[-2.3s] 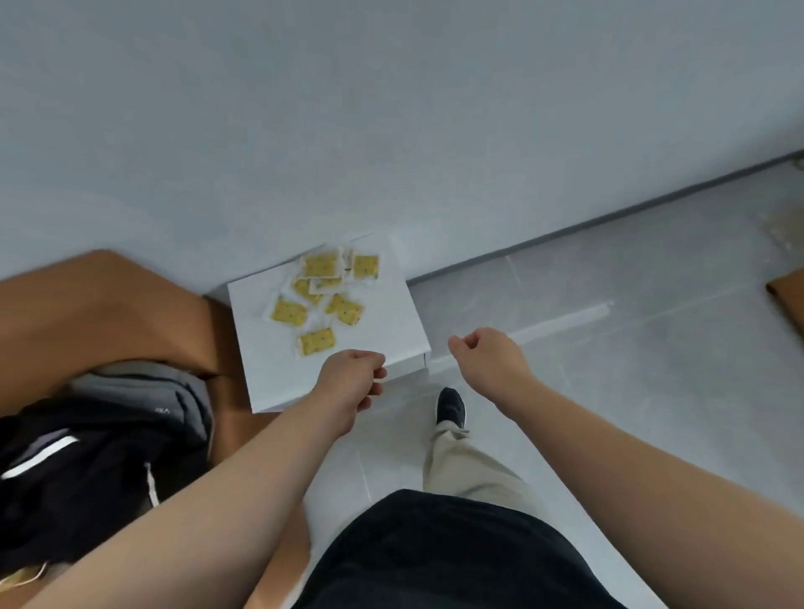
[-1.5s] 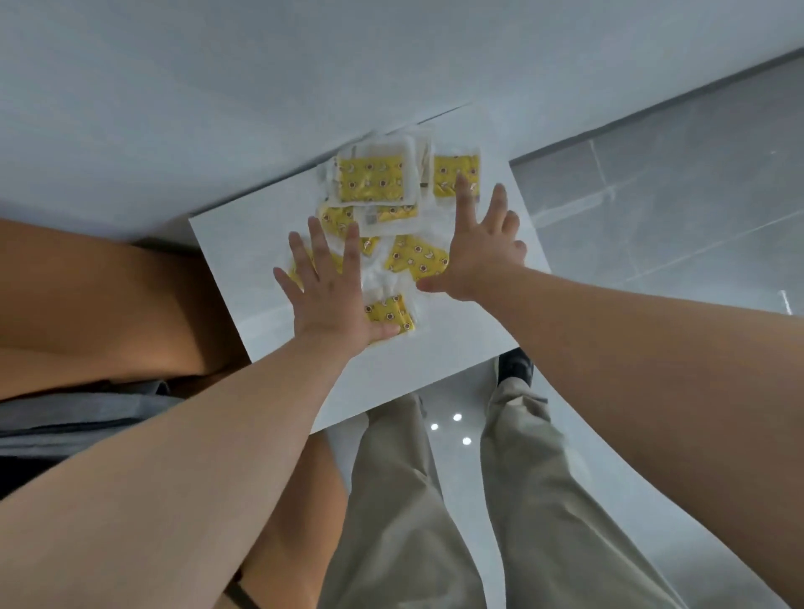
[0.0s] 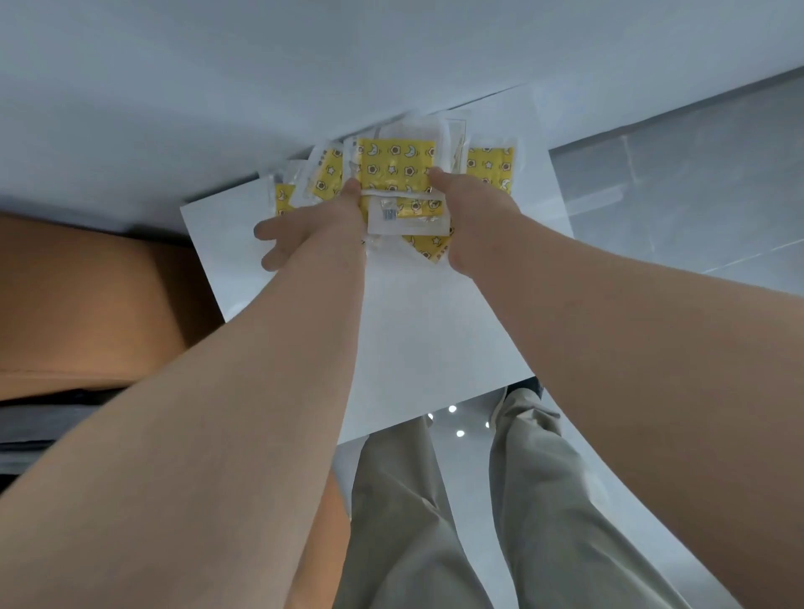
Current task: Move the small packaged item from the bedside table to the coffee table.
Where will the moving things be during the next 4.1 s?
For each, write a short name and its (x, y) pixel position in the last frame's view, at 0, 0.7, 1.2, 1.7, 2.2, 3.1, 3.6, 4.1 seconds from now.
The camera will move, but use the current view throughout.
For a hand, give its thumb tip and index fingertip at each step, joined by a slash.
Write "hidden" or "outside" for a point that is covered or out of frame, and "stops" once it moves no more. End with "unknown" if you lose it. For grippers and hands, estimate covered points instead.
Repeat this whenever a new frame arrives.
bunch of yellow packets: (397, 188) (401, 180) (400, 173) (404, 177) (415, 237) (434, 226) (685, 94) hidden
left hand: (362, 160)/(285, 228) (374, 144)/(301, 186) (385, 163)/(347, 165) (387, 181)/(365, 167) (388, 258)/(376, 245) (324, 250)/(341, 238) unknown
right hand: (417, 165)/(447, 194) (453, 169)/(467, 174) (411, 159)/(446, 166) (435, 171)/(451, 166) (458, 230)/(466, 211) (524, 238)/(532, 205) outside unknown

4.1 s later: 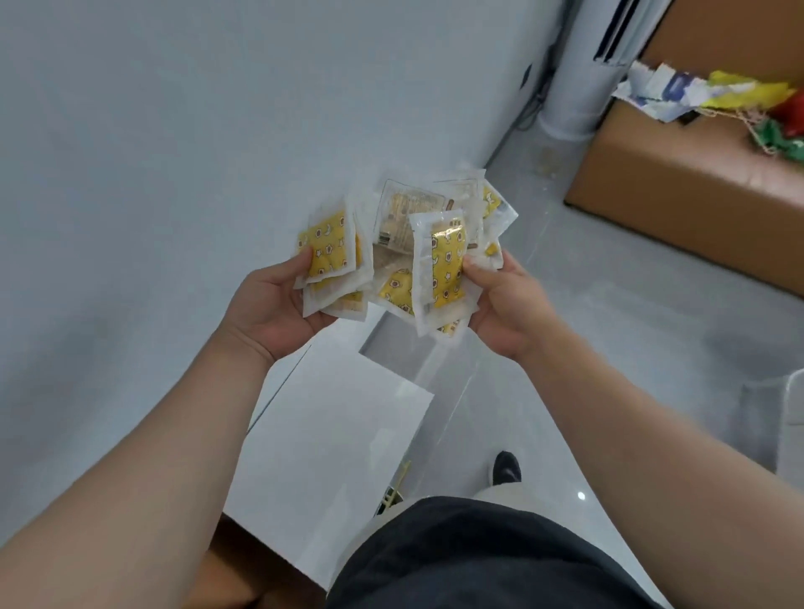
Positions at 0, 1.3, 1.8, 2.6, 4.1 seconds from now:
bunch of yellow packets: (400, 257) outside outside outside outside
left hand: (316, 252)/(344, 244) outside outside outside outside
right hand: (461, 266)/(458, 241) outside outside outside unknown

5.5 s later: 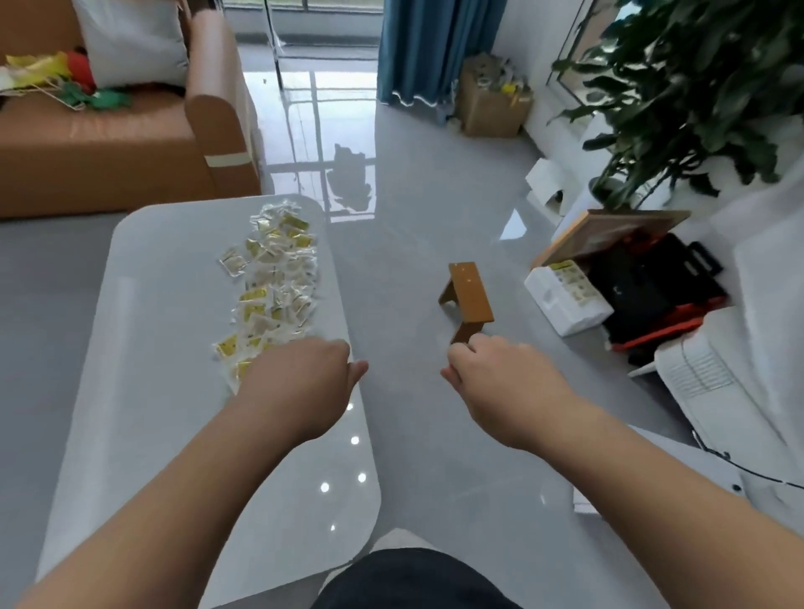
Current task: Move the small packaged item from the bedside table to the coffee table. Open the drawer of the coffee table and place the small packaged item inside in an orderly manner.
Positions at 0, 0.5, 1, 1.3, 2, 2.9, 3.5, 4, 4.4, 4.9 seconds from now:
white coffee table drawer: hidden hidden hidden hidden (360, 217) (345, 332) (359, 318) (369, 318) (381, 315) (388, 317)
left hand: (362, 351)/(330, 376) (448, 234)/(436, 251) (409, 177)/(409, 193) (367, 164)/(372, 177) (371, 221)/(380, 225) (360, 326)/(343, 331) (363, 305)/(365, 308) (357, 310)/(373, 318) (371, 310)/(386, 314) (382, 307)/(398, 314)
right hand: (444, 357)/(465, 369) (492, 212)/(498, 220) (425, 159)/(424, 164) (394, 142)/(394, 148) (363, 200)/(363, 206) (359, 306)/(349, 310) (356, 294)/(359, 292) (358, 289)/(364, 281) (372, 282)/(378, 277) (381, 284)/(386, 279)

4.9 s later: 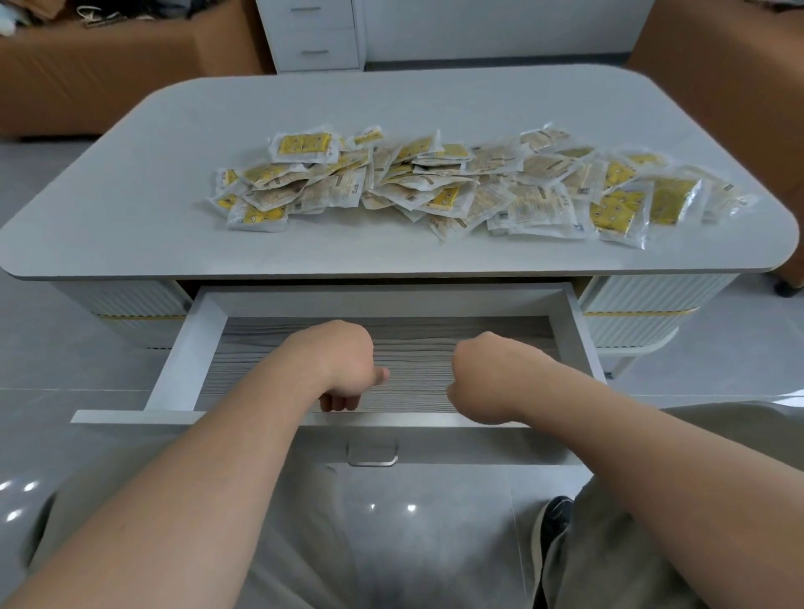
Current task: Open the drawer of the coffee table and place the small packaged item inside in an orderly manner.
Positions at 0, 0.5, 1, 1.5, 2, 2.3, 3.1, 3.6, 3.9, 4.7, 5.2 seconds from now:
yellow packet in clear wrapper: (617, 211) (617, 210) (617, 210) (628, 195) (567, 164) (531, 249) (542, 399) (547, 391) stops
yellow packet in clear wrapper: hidden hidden (457, 187) (449, 194) (491, 258) (473, 313) (470, 362) (515, 390) stops
yellow packet in clear wrapper: (671, 200) (671, 200) (671, 200) (671, 200) (671, 200) (671, 200) (671, 200) (671, 200) (671, 200) (672, 204) (659, 169)
yellow packet in clear wrapper: (540, 206) (540, 206) (540, 206) (540, 206) (540, 206) (540, 206) (540, 206) (540, 206) (540, 206) (539, 227) (532, 262)
left hand: (387, 368)/(349, 404) (484, 219)/(481, 214) (451, 217)/(439, 184) (432, 217)/(437, 211) (464, 225)/(473, 217) (467, 288)/(463, 273) (464, 350)/(473, 335) (506, 376)/(508, 364) (517, 368)/(508, 336) (551, 252)/(537, 212) (514, 266)/(531, 254)
right hand: (466, 380)/(476, 391) (606, 220)/(604, 220) (633, 213)/(667, 218) (667, 197)/(665, 185) (592, 186)/(592, 164) (544, 269)/(535, 227) (541, 370)/(537, 362) (537, 332)/(539, 320) (551, 300)/(585, 311) (690, 229)/(688, 232) (690, 160)/(696, 151)

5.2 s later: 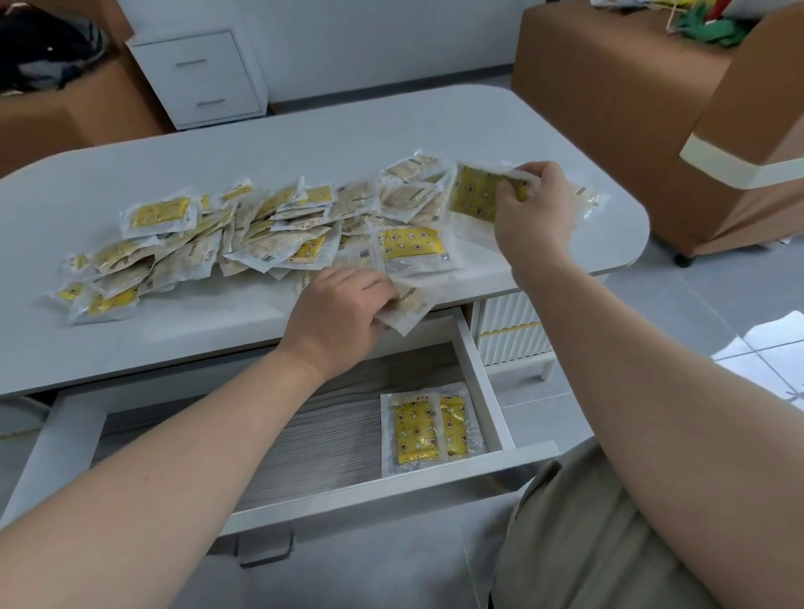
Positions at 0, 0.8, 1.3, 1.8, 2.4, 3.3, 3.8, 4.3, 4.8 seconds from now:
yellow packet in clear wrapper: (487, 195) (370, 370) (364, 443) (374, 440) stops
yellow packet in clear wrapper: (396, 304) (291, 387) (283, 421) (343, 442) (328, 456) stops
yellow packet in clear wrapper: hidden (338, 273) (338, 273) (338, 273) (338, 273) (335, 278) (331, 312) (238, 324) (238, 441)
yellow packet in clear wrapper: (413, 244) (413, 244) (413, 244) (413, 244) (413, 244) (410, 254) (387, 305) (334, 328) (294, 397)
left hand: (375, 314)/(389, 299) (284, 367)/(284, 351) (288, 399)/(293, 399) (333, 438)/(333, 428) (335, 438)/(306, 450) (334, 342)/(310, 269) (285, 343)/(303, 319) (222, 300)/(233, 296) (247, 440)/(249, 415)
right hand: (513, 182)/(517, 172) (390, 362)/(376, 340) (365, 432)/(356, 400) (392, 398)/(379, 384) (390, 384)/(389, 375) (373, 294)/(397, 258) (392, 307)/(383, 297) (310, 325)/(311, 320) (298, 395)/(306, 400)

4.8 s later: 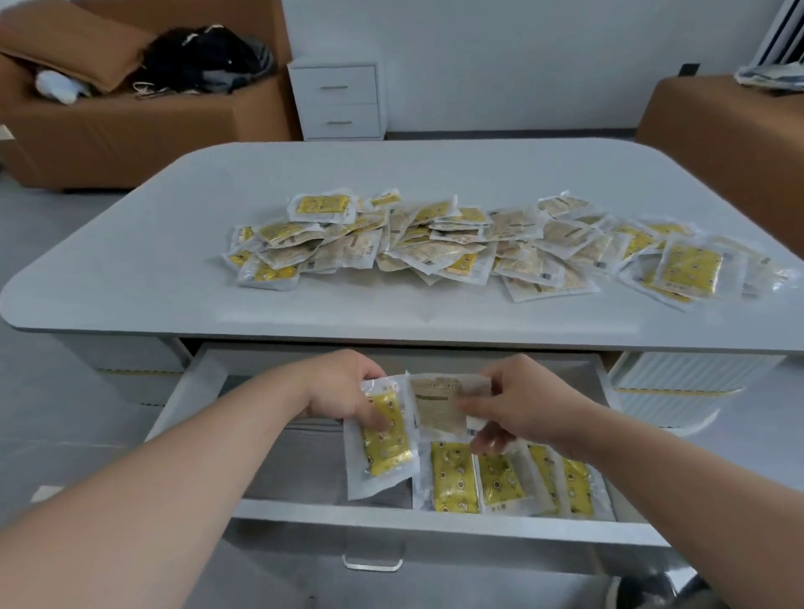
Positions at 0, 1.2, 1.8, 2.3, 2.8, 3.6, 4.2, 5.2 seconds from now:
yellow packet in clear wrapper: (383, 433) (419, 469) (429, 467) stops
yellow packet in clear wrapper: (442, 404) (461, 433) (466, 412) (373, 462) (370, 473) (375, 467) stops
yellow packet in clear wrapper: hidden hidden hidden (433, 255) (433, 255) (433, 255) (432, 257) (361, 376)
yellow packet in clear wrapper: hidden hidden hidden (531, 265) (531, 265) (531, 265) (530, 287) (465, 330)
left hand: (392, 434)/(392, 410) (424, 466)/(421, 416) (461, 425)/(447, 395) (379, 454)/(387, 429) (379, 453)/(382, 415) (432, 301)/(420, 256) (420, 306)/(423, 265) (379, 372)/(382, 339)
right hand: (455, 402)/(458, 410) (478, 437)/(503, 418) (498, 404)/(494, 404) (449, 424)/(453, 428) (470, 369)/(477, 375) (536, 297)/(534, 270) (509, 312)/(527, 291) (476, 312)/(482, 321)

